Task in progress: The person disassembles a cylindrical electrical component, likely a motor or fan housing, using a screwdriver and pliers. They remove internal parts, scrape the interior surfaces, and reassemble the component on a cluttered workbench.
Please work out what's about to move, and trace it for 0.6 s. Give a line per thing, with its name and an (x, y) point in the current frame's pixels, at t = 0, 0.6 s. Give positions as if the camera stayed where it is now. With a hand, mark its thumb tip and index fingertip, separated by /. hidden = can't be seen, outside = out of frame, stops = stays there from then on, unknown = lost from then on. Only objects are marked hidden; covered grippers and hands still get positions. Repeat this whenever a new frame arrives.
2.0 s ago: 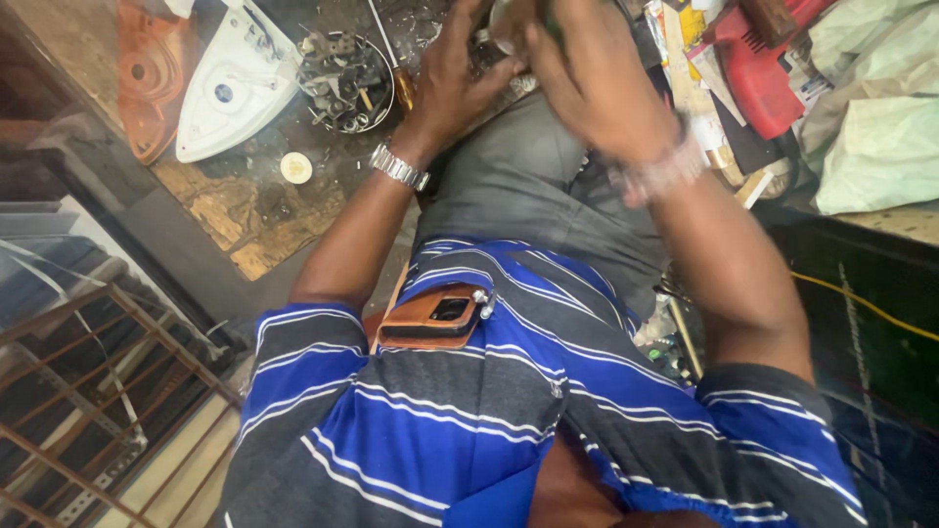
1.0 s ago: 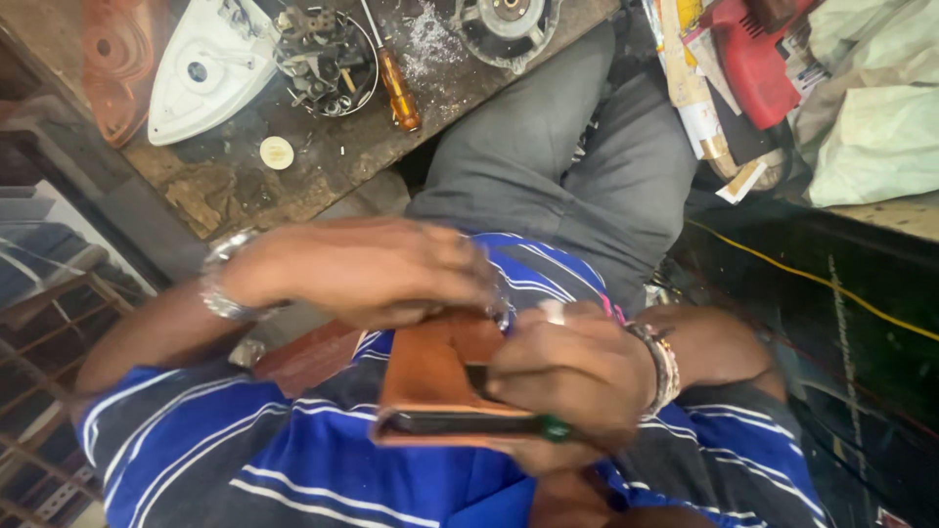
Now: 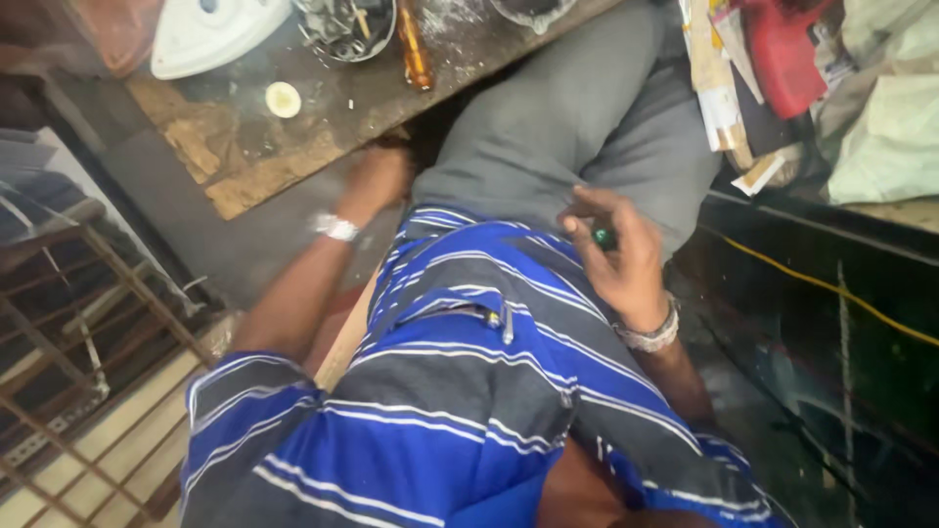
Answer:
left hand: (407, 175)/(405, 168) (416, 153)/(417, 145)

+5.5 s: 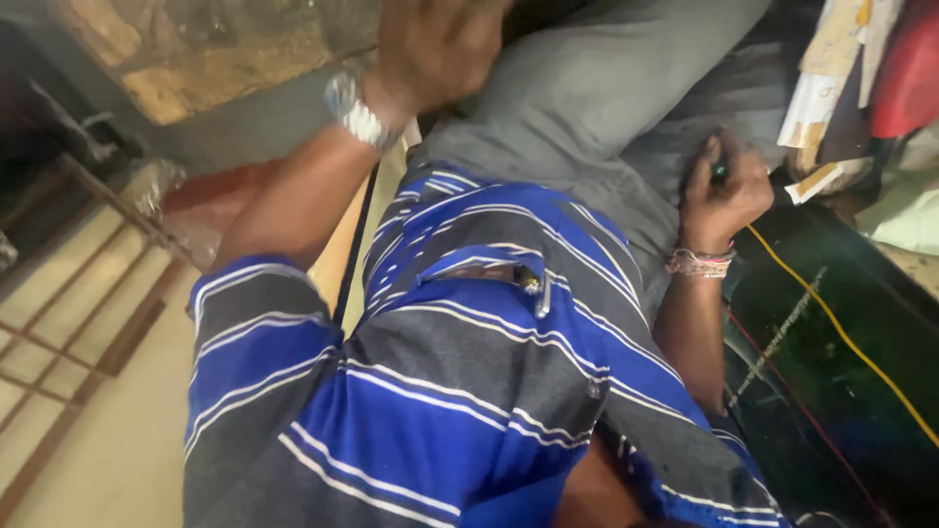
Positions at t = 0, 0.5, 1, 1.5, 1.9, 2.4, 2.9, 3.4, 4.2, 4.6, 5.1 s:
phone in brown leather flip case: hidden hidden hidden hidden hidden outside outside outside (395, 147) outside hidden
green-handled screwdriver: (719, 172) (707, 153) (701, 158) (699, 150) (704, 149) (702, 142) (705, 141) (715, 144) (714, 142) (709, 135) (704, 128)
left hand: (484, 41)/(506, 22) outside outside outside outside (470, 76)/(479, 30) (245, 18)/(303, 37) (205, 49)/outside (346, 162)/(351, 136) outside outside
right hand: (714, 136)/(722, 128) (704, 120)/(713, 115) (696, 132)/(705, 125) (693, 128)/(703, 118) (694, 125)/(706, 112) (692, 122)/(704, 111) (697, 121)/(709, 107) (706, 124)/(718, 111) (709, 118)/(719, 107) (704, 106)/(715, 95) (694, 106)/(707, 96)

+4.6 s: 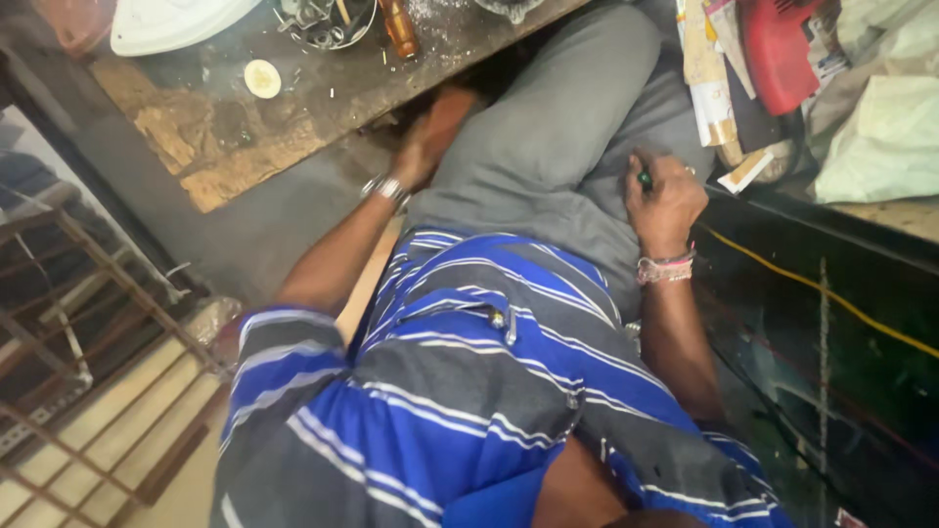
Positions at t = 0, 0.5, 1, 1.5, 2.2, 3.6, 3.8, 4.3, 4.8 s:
green-handled screwdriver: (644, 179) (640, 175) (641, 169) (629, 169) (632, 159) (569, 121) (575, 106) outside outside
round grey metal motor housing: (511, 6) (511, 6) (511, 6) (511, 6) (511, 6) (511, 6) (511, 6) outside outside
left hand: (432, 103)/(452, 90) (532, 38)/(526, 8) (513, 35)/(518, 20) (508, 41)/(508, 24) (484, 29)/(479, 22) (530, 137)/(515, 132) (537, 86)/(518, 87) outside outside
right hand: (633, 158)/(639, 148) (626, 160)/(634, 150) (630, 153)/(636, 146) (621, 155)/(628, 144) (621, 148)/(630, 138) (572, 136)/(564, 117) (578, 118)/(572, 94) outside outside

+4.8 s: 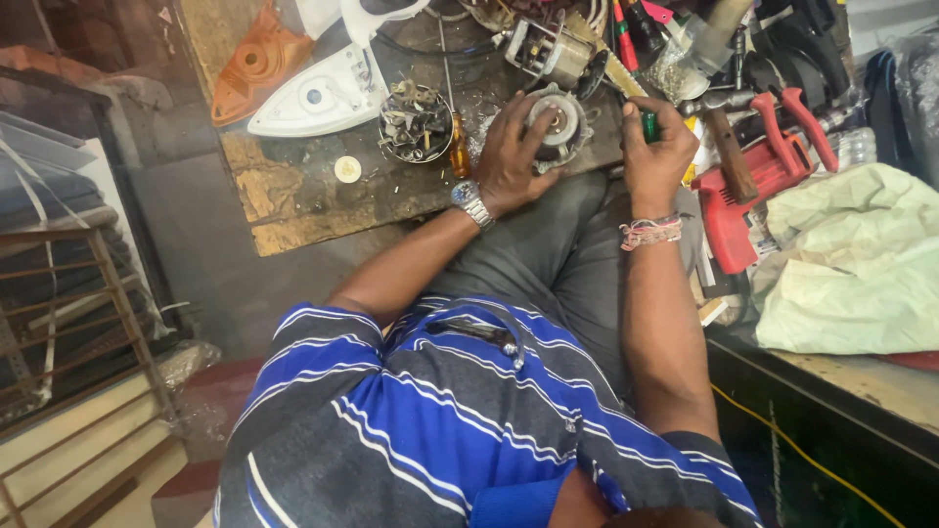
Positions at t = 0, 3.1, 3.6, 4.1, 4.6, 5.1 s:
round grey metal motor housing: (553, 126) (442, 116) (520, 112) (553, 115) (573, 116) (577, 115)
left hand: (559, 168)/(554, 102) (360, 80)/(388, 68) (463, 75)/(514, 84) (486, 81)/(535, 88) (511, 85)/(552, 97) (514, 76)/(556, 96)
right hand: (629, 105)/(634, 104) (567, 133)/(578, 130) (600, 113)/(610, 119) (573, 104)/(574, 105) (565, 108)/(577, 107) (563, 107)/(573, 105)

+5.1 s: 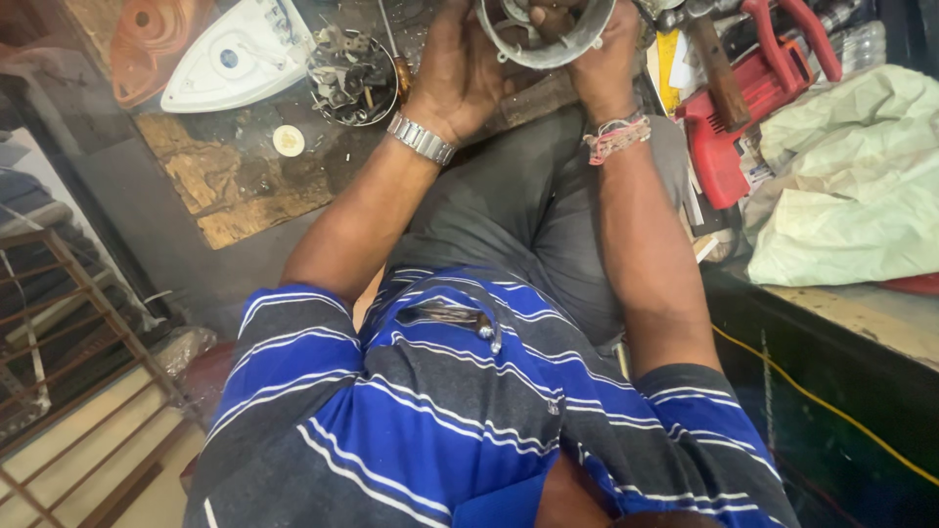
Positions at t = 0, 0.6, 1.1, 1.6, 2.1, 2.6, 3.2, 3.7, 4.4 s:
round grey metal motor housing: (546, 21) (551, 8) (547, 0) outside (541, 1) outside outside outside outside
left hand: outside/(522, 2) outside outside outside outside outside outside outside outside
right hand: (533, 15)/(545, 11) (534, 15)/outside (529, 17)/outside (526, 15)/outside (520, 21)/outside (524, 14)/outside (520, 18)/outside (519, 17)/outside (530, 12)/outside

